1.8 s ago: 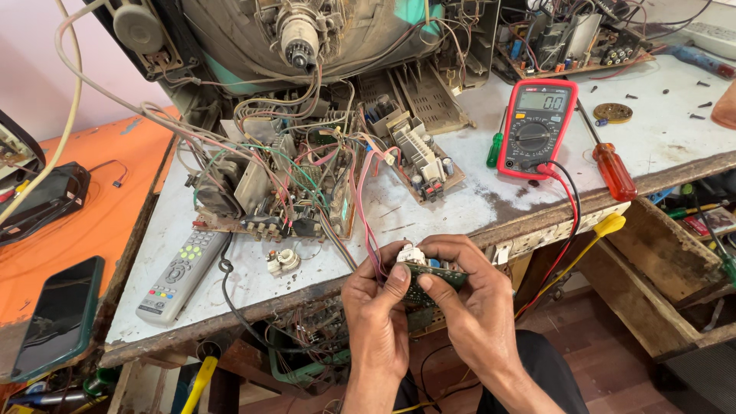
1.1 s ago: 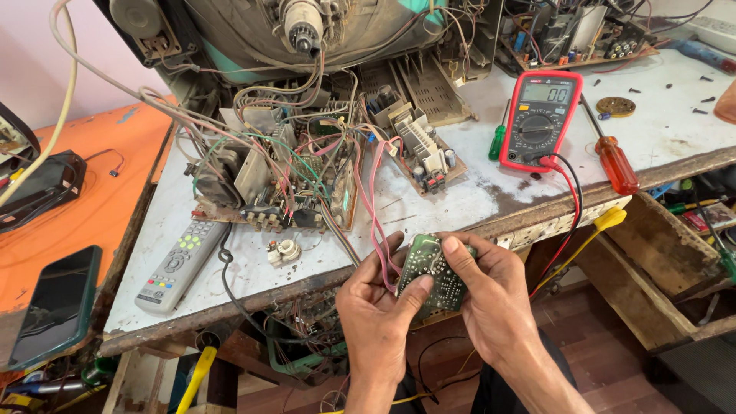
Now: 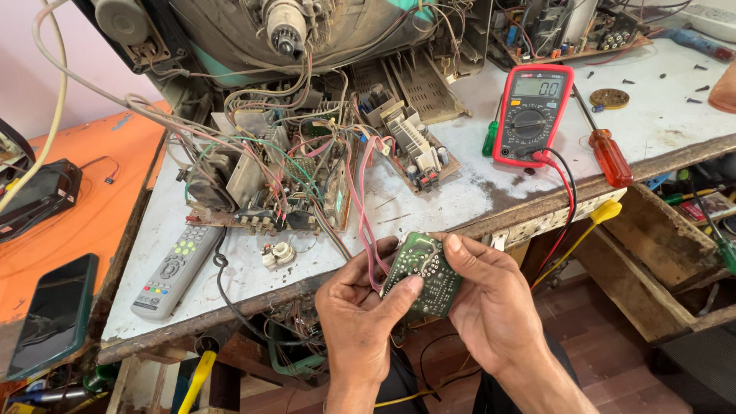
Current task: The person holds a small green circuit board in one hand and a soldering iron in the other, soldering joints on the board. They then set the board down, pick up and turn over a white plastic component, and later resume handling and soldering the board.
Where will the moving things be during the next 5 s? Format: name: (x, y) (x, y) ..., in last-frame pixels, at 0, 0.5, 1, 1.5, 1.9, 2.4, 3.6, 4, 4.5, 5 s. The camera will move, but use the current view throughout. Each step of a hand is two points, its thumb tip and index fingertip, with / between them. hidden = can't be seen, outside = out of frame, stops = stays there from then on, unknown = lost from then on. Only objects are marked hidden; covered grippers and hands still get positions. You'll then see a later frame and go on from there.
small green circuit board: (423, 275) (418, 278) (414, 279) (413, 278) (414, 280) (413, 281) (408, 287) (399, 290) (400, 286) (403, 266)
left hand: (417, 282)/(395, 241) (413, 285)/(390, 244) (403, 277)/(374, 235) (409, 291)/(366, 234) (407, 304)/(367, 236) (408, 306)/(366, 237) (419, 299)/(389, 257) (407, 296)/(396, 267) (409, 294)/(397, 263) (394, 274)/(385, 250)
right hand: (457, 238)/(426, 239) (458, 241)/(425, 240) (458, 249)/(431, 248) (458, 246)/(427, 248) (459, 249)/(426, 249) (459, 251)/(423, 249) (451, 263)/(417, 252) (443, 275)/(416, 260) (440, 275)/(417, 258) (431, 271)/(422, 238)

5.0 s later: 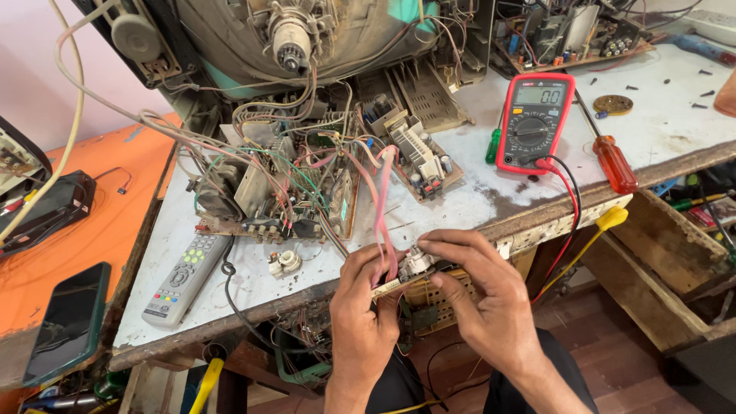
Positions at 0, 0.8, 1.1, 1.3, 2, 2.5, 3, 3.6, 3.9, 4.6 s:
small green circuit board: (407, 274) (413, 271) (411, 262) (417, 251) (414, 235) (413, 232) (411, 232) (406, 216) stops
left hand: (398, 282)/(389, 258) (384, 283)/(393, 244) (386, 273)/(389, 234) (405, 261)/(400, 233) (423, 240)/(415, 234) (422, 236)/(417, 229) (421, 250)/(413, 234) (407, 230)/(396, 204) (409, 230)/(400, 205) (408, 225)/(394, 198)
right hand: (435, 279)/(425, 246) (441, 269)/(434, 244) (446, 262)/(435, 238) (446, 248)/(432, 220) (423, 213)/(415, 200) (421, 210)/(413, 199) (418, 209)/(412, 199) (420, 199)/(415, 183) (434, 198)/(430, 182) (474, 261)/(473, 244)

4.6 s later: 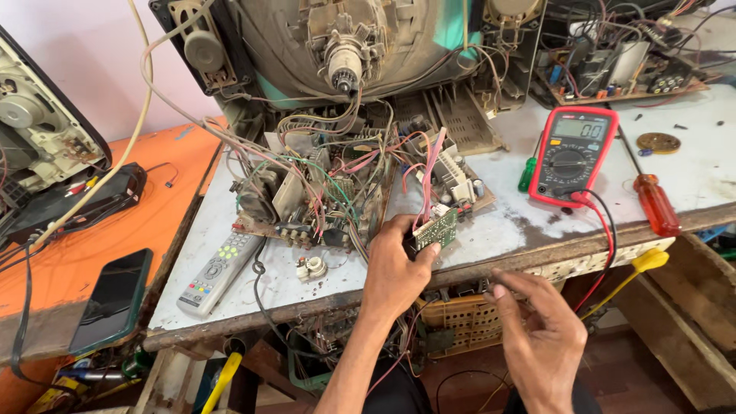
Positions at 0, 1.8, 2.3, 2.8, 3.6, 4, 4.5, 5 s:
small green circuit board: (435, 231) hidden (453, 240) (453, 240) (454, 241) (454, 242) (451, 247) (444, 240)
green spool of solder wire: hidden hidden (80, 385) (417, 404) (536, 225) stops
left hand: (435, 245)/(423, 216) (132, 376)/(136, 348) (99, 384)/(85, 361) outside/(400, 391) (472, 257)/(447, 219) (453, 254)/(440, 223) (446, 236)/(437, 210) (444, 244)/(436, 208)

